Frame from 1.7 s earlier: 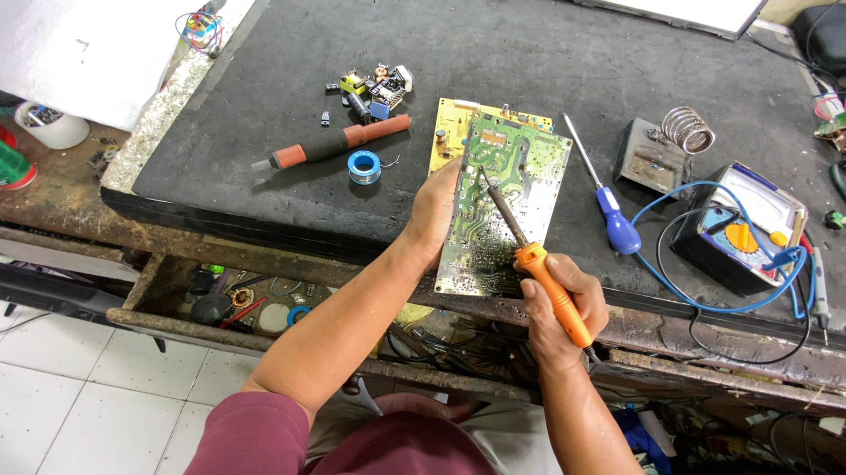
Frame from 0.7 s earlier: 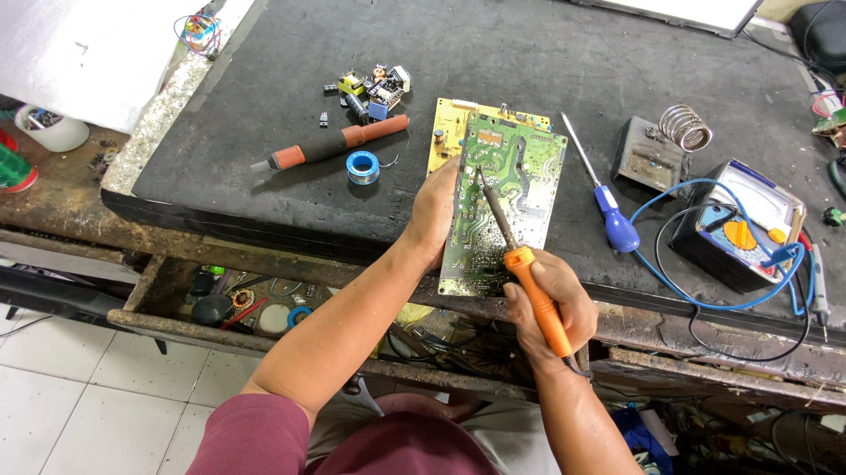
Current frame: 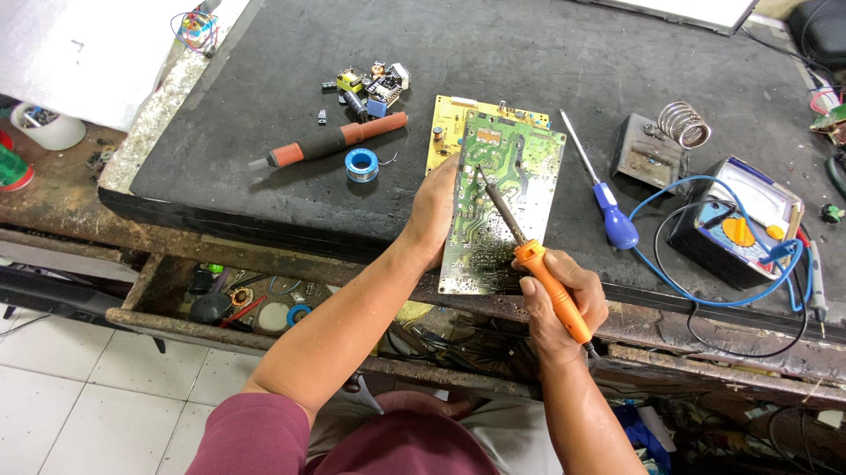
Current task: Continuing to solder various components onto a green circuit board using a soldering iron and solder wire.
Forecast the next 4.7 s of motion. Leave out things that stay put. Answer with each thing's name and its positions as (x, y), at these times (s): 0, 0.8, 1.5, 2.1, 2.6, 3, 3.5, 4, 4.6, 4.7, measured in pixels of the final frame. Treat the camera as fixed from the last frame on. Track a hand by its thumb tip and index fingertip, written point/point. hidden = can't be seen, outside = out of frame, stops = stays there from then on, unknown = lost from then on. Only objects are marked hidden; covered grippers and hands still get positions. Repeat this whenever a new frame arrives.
orange soldering iron: (531, 257) (527, 257) (530, 257) (532, 260) (552, 252) (548, 251) (539, 252) stops
left hand: (461, 161)/(485, 164) (479, 165)/(501, 157) (467, 161)/(489, 149) (462, 185)/(480, 177) (476, 172)/(486, 161) (483, 190)/(482, 165) stops
right hand: (524, 281)/(547, 265) (523, 283)/(547, 266) (525, 284)/(549, 266) (532, 290)/(556, 272) (554, 282)/(573, 266) (556, 279)/(573, 262) (536, 279)/(559, 265) (525, 283)/(547, 268) stops

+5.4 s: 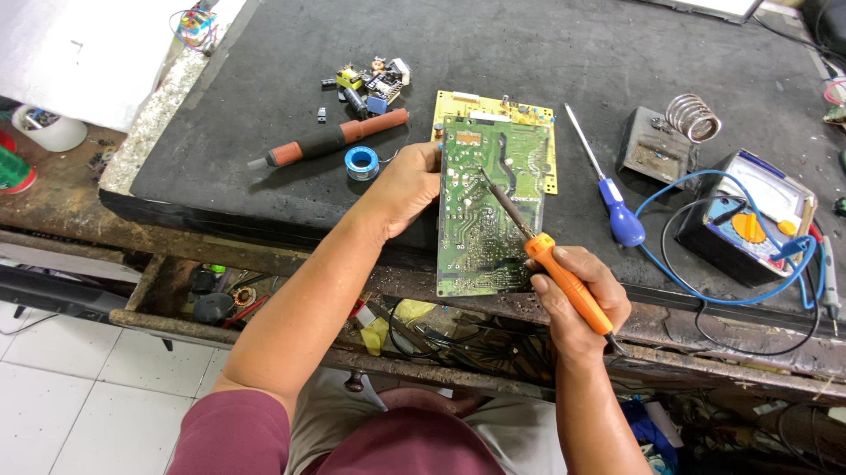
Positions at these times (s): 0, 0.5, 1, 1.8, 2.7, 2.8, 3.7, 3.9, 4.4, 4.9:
orange soldering iron: (542, 248) (530, 235) stops
blue spool of solder wire: (362, 164) hidden hidden (397, 159) hidden hidden hidden hidden hidden hidden
left hand: (482, 189)/(484, 164) (395, 164)/(375, 132) (384, 184)/(369, 177) (422, 160)/(432, 161) (430, 169)/(436, 163) (435, 166)/(447, 167) (462, 166)/(465, 158) (463, 168)/(464, 160) stops
right hand: (535, 284)/(557, 263) (522, 272)/(542, 245) (524, 261)/(537, 234) (534, 258)/(553, 232) (526, 261)/(548, 237) (526, 256)/(547, 232) (545, 258)/(564, 235) (541, 257)/(563, 234) (535, 259)/(556, 233) (529, 263)/(551, 238)

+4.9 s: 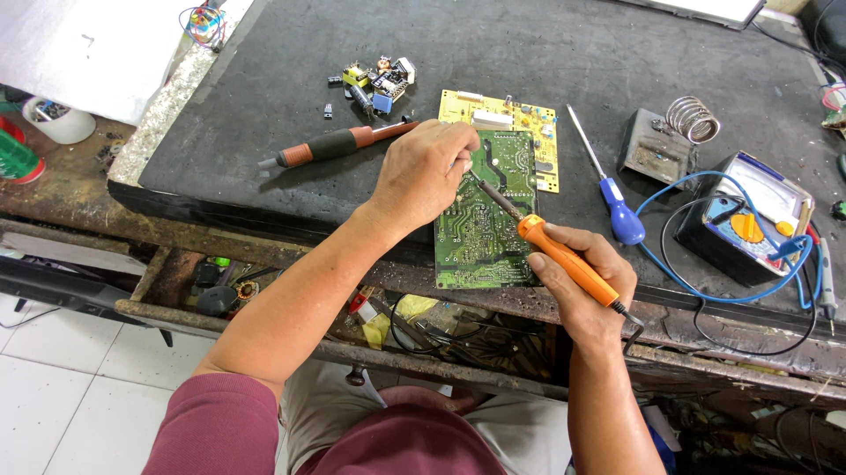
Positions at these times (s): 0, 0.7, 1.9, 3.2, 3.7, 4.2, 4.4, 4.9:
red and black desoldering pump: (337, 144) (337, 144) (337, 144) (323, 115) stops
left hand: (466, 169)/(467, 162) (466, 166)/(468, 161) (468, 169)/(470, 161) (362, 138)/(344, 118) (439, 190)/(426, 179) (477, 189)/(477, 152) (484, 191)/(482, 152) (493, 164)/(482, 150)
right hand: (530, 259)/(552, 234) (525, 261)/(545, 241) (543, 252)/(559, 233) (534, 261)/(553, 239) (538, 259)/(559, 239) (542, 272)/(566, 250) stops

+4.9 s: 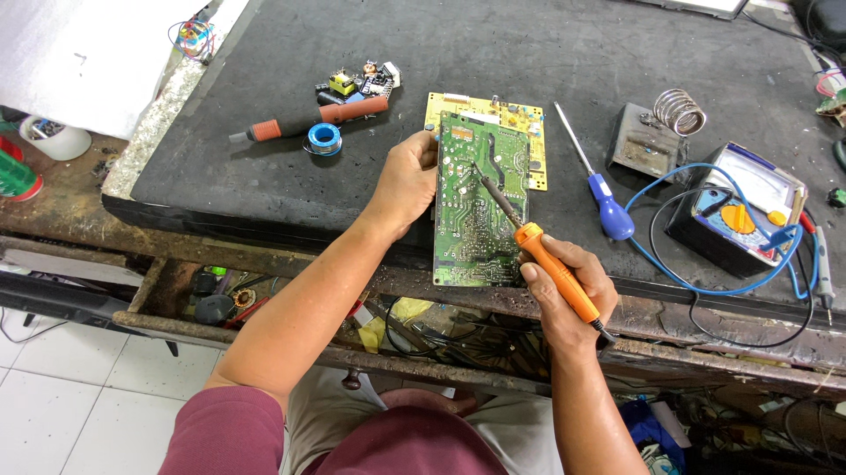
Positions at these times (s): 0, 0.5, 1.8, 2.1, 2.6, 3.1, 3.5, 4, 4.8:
green circuit board: (481, 202) (479, 201) (473, 206) (473, 206) (475, 207) (548, 205) (540, 189) (543, 191) (535, 180)
orange soldering iron: (530, 237) (530, 236) (540, 234) (543, 233) (528, 262) (669, 227) (653, 190) (664, 198) (636, 190)
small blue electronic component: hidden hidden (400, 145) (346, 78) (351, 99) stops
left hand: (477, 165)/(466, 150) (480, 175)/(467, 153) (399, 155)/(406, 144) (338, 86)/(351, 81) (441, 142)/(452, 132) (451, 165)/(451, 142) (454, 159)/(448, 145) (453, 155)/(451, 120) (469, 182)/(447, 101)
right hand: (525, 271)/(551, 248) (526, 272)/(552, 246) (544, 273)/(563, 240) (546, 276)/(564, 242) (483, 299)/(499, 281) (617, 271)/(654, 252) (615, 219)/(653, 197) (608, 228)/(663, 210) (584, 220)/(632, 197)

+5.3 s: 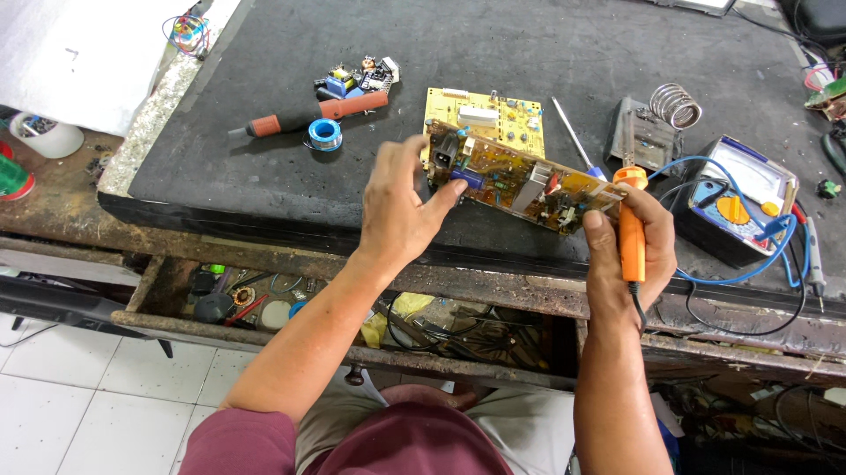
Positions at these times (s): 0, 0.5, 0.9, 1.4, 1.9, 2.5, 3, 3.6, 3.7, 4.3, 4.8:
green circuit board: (522, 181) (503, 174) (511, 178) (497, 154) (493, 158) (494, 156) (477, 165) stops
orange soldering iron: (631, 182) (625, 191) (641, 174) (575, 198) (542, 224) (536, 223) (522, 213) (516, 217) (520, 215) (543, 182) (550, 195)
blue spool of solder wire: (324, 135) (324, 135) (324, 135) (324, 135) (324, 135) (324, 135) (324, 135) (380, 183) (390, 192) (459, 251) (470, 247)
left hand: (462, 189)/(426, 143) (427, 170)/(427, 134) (425, 156)/(441, 164) (426, 118)/(446, 121) (413, 129)/(432, 134) (426, 131)/(435, 159) (427, 157)/(403, 168) (350, 157)/(327, 132) (352, 159)/(331, 137) (485, 237)/(491, 230) (508, 263)/(504, 246)
right hand: (596, 213)/(629, 193) (592, 245)/(623, 208) (577, 226)/(640, 189) (594, 248)/(597, 203) (546, 251)/(566, 236) (529, 252)/(546, 238) (521, 241)/(536, 219) (516, 249)/(526, 224) (518, 248)/(531, 222) (512, 233)/(544, 196) (520, 233)/(556, 218)

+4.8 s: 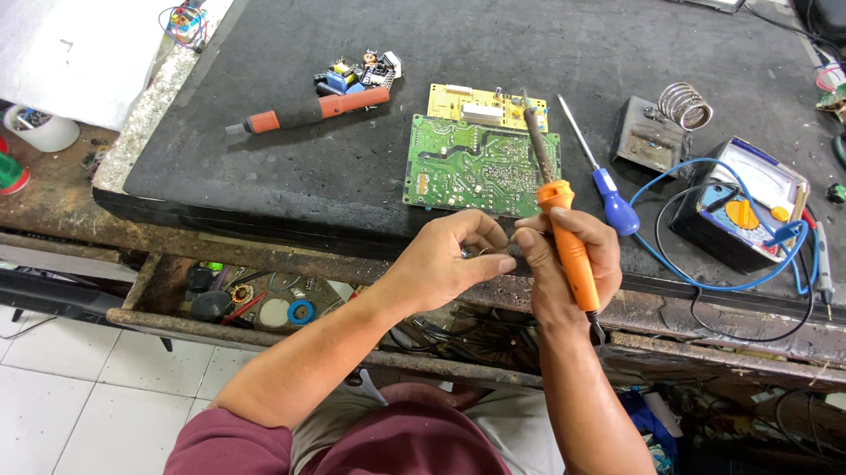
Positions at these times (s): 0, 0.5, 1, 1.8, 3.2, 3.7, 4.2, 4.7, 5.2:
orange soldering iron: (555, 198) (571, 192) (551, 202) (540, 203) (534, 208) (532, 210) (531, 208) (535, 209) (543, 205)
blue spool of solder wire: (472, 251) hidden hidden hidden hidden hidden (344, 159) stops
red and black desoldering pump: (309, 112) (309, 112) (309, 112) (309, 112) (309, 112) (309, 112) (308, 111) (316, 101) (319, 39)
left hand: (510, 267)/(507, 250) (451, 185)/(464, 197) (447, 156)/(448, 162) (447, 159)/(448, 165) (453, 161)/(453, 166) (379, 134)/(372, 139) (349, 104)/(332, 85) (339, 109)/(320, 90) (348, 63)/(333, 28)
right hand: (523, 236)/(561, 222) (550, 224)/(578, 205) (564, 219)/(578, 205) (552, 220)/(566, 209) (545, 231)/(559, 213) (541, 236)/(549, 218) (539, 235)/(548, 216) (546, 232)/(555, 216) (558, 221)/(557, 211)

